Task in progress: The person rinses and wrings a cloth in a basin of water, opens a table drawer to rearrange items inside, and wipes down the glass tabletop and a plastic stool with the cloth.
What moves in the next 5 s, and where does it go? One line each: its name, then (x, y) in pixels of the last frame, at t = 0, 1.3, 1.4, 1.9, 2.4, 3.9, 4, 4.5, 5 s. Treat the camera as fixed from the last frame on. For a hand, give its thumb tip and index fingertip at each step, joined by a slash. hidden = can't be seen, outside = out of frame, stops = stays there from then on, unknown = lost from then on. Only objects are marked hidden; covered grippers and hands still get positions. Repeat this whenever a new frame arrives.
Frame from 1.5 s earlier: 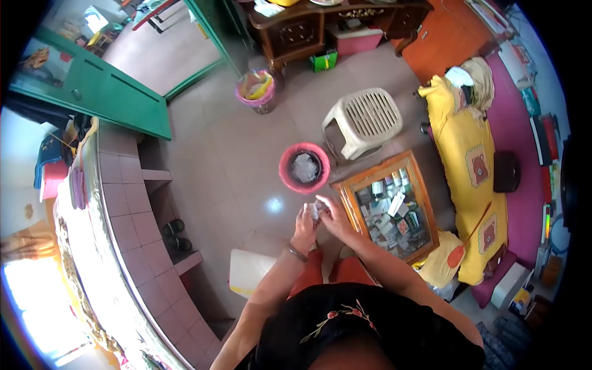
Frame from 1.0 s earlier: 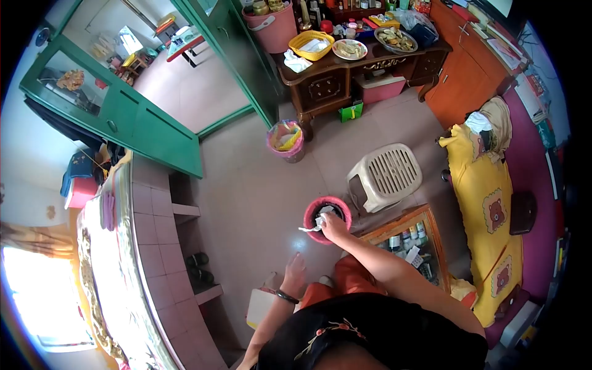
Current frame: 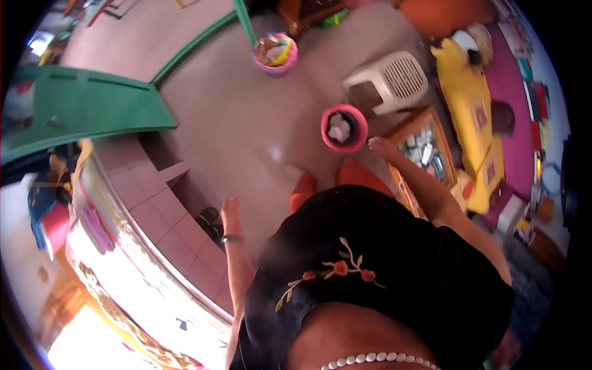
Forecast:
green cleaning cloth: hidden outside outside outside outside outside outside (89, 1) (76, 11)
left hand: (231, 201)/(234, 197) (146, 94)/(147, 96) (119, 81)/(119, 81) unknown
right hand: (370, 152)/(371, 149) (263, 52)/(266, 51) (243, 41)/(245, 44) (206, 13)/(208, 16) outside outside outside outside outside/(87, 1)

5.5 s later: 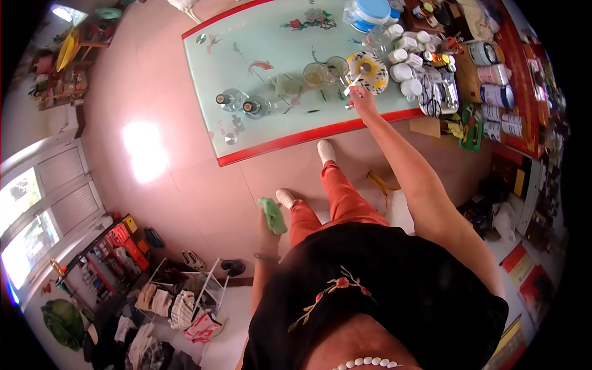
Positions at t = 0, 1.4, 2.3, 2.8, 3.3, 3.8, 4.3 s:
green cleaning cloth: (273, 216) (116, 252) (45, 164) (35, 120) (36, 87) (47, 69) (56, 66)
left hand: (260, 209)/(273, 202) (127, 238)/(131, 228) (57, 158)/(60, 151) (43, 121)/(45, 118) (43, 88)/(44, 85) (53, 68)/(55, 68) (62, 63)/(65, 65)
right hand: (351, 92)/(348, 90) (130, 233)/(134, 223) (54, 156)/(57, 155) (46, 108)/(49, 100) (46, 80)/(48, 79) (53, 64)/(56, 63) (64, 65)/(65, 62)

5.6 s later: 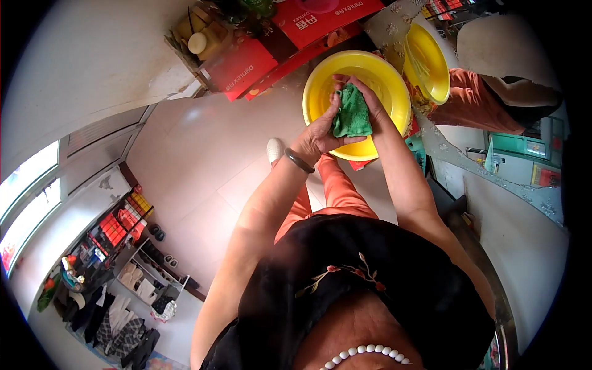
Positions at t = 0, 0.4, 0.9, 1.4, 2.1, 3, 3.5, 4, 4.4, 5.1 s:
green cleaning cloth: (352, 113) (344, 110) (343, 97) (348, 93) (339, 90) (299, 125) (156, 259) (156, 282) (162, 311) (181, 331)
left hand: (336, 96)/(356, 104) (346, 116)/(338, 103) (349, 99)/(350, 108) (348, 90)/(356, 95) (345, 94)/(338, 96) (291, 137)/(290, 124) (147, 263)/(152, 257) (159, 287)/(151, 280) (174, 316)/(170, 313) (185, 340)/(184, 337)
right hand: (352, 78)/(336, 78) (330, 73)/(335, 76) (348, 68)/(330, 79) (360, 71)/(347, 73) (334, 61)/(334, 71) (308, 116)/(301, 111) (161, 261)/(157, 254) (153, 284)/(155, 280) (150, 311)/(154, 309) (173, 324)/(174, 325)

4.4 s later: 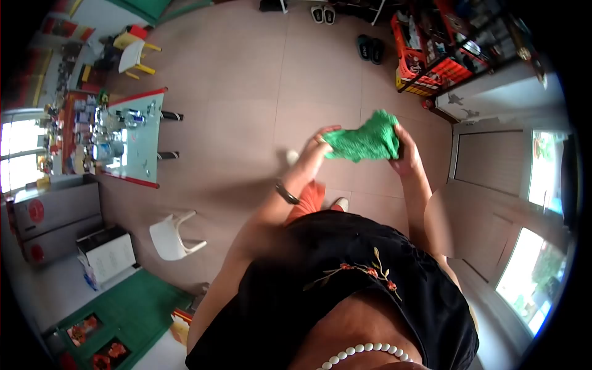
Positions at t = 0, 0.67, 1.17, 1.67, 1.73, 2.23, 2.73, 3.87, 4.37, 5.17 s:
green cleaning cloth: (364, 141) (245, 1) outside outside outside outside outside outside outside outside
left hand: (329, 145)/(338, 127) outside outside outside outside outside (125, 0)/outside outside outside outside
right hand: (397, 125)/(382, 116) outside outside outside outside outside outside outside outside outside

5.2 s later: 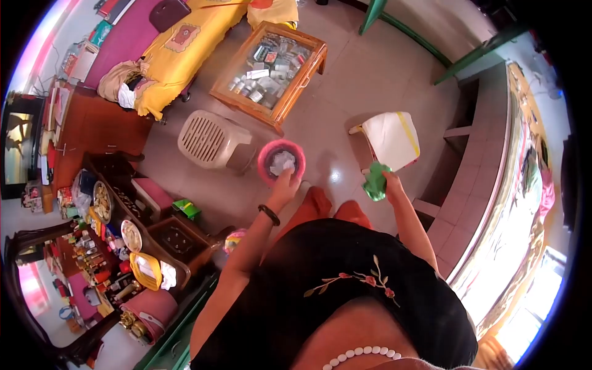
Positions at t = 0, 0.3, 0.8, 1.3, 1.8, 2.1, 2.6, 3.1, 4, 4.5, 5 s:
green cleaning cloth: (376, 181) (356, 101) (319, 36) (308, 51) (308, 51) (307, 52) (311, 55) (320, 70) (290, 104) (320, 69) (287, 127)
left hand: (297, 180)/(292, 168) (277, 134)/(269, 128) (290, 136)/(282, 136) (303, 108)/(300, 111) (308, 88)/(310, 89) (304, 86)/(305, 84) (305, 88)/(308, 86) (312, 91)/(316, 90) (316, 93)/(314, 91) (316, 92)/(316, 90) (317, 91)/(311, 90)
right hand: (383, 171)/(377, 168) (363, 94)/(357, 94) (328, 28)/(324, 29) (312, 50)/(316, 40) (304, 56)/(301, 44) (305, 56)/(301, 44) (309, 59)/(303, 49) (320, 76)/(315, 72) (294, 120)/(290, 119) (323, 73)/(318, 71) (292, 124)/(285, 125)

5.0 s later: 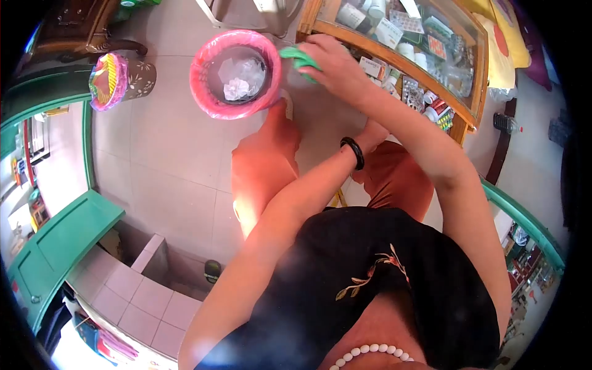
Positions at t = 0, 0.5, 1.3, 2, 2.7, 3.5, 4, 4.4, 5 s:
green cleaning cloth: (301, 61) (319, 76) (322, 45) (292, 76) (420, 127) (465, 149) (460, 157) (443, 145) (406, 101)
wooden table drawer: (385, 83) (392, 83) (387, 88) (394, 85) (391, 98) (398, 98) (398, 98) (400, 97) (395, 80)
left hand: (404, 122)/(402, 108) (400, 114)/(398, 105) (399, 118)/(397, 122) (400, 118)/(400, 119) (399, 120)/(399, 120) (395, 117)/(395, 122) (396, 117)/(396, 121) (402, 112)/(401, 118) (398, 90)/(396, 96)
right hand: (312, 71)/(304, 53) (347, 86)/(323, 75) (325, 45)/(323, 35) (303, 76)/(294, 61) (430, 135)/(422, 115) (466, 154)/(474, 148) (458, 162)/(461, 163) (446, 145)/(448, 147) (410, 97)/(416, 96)

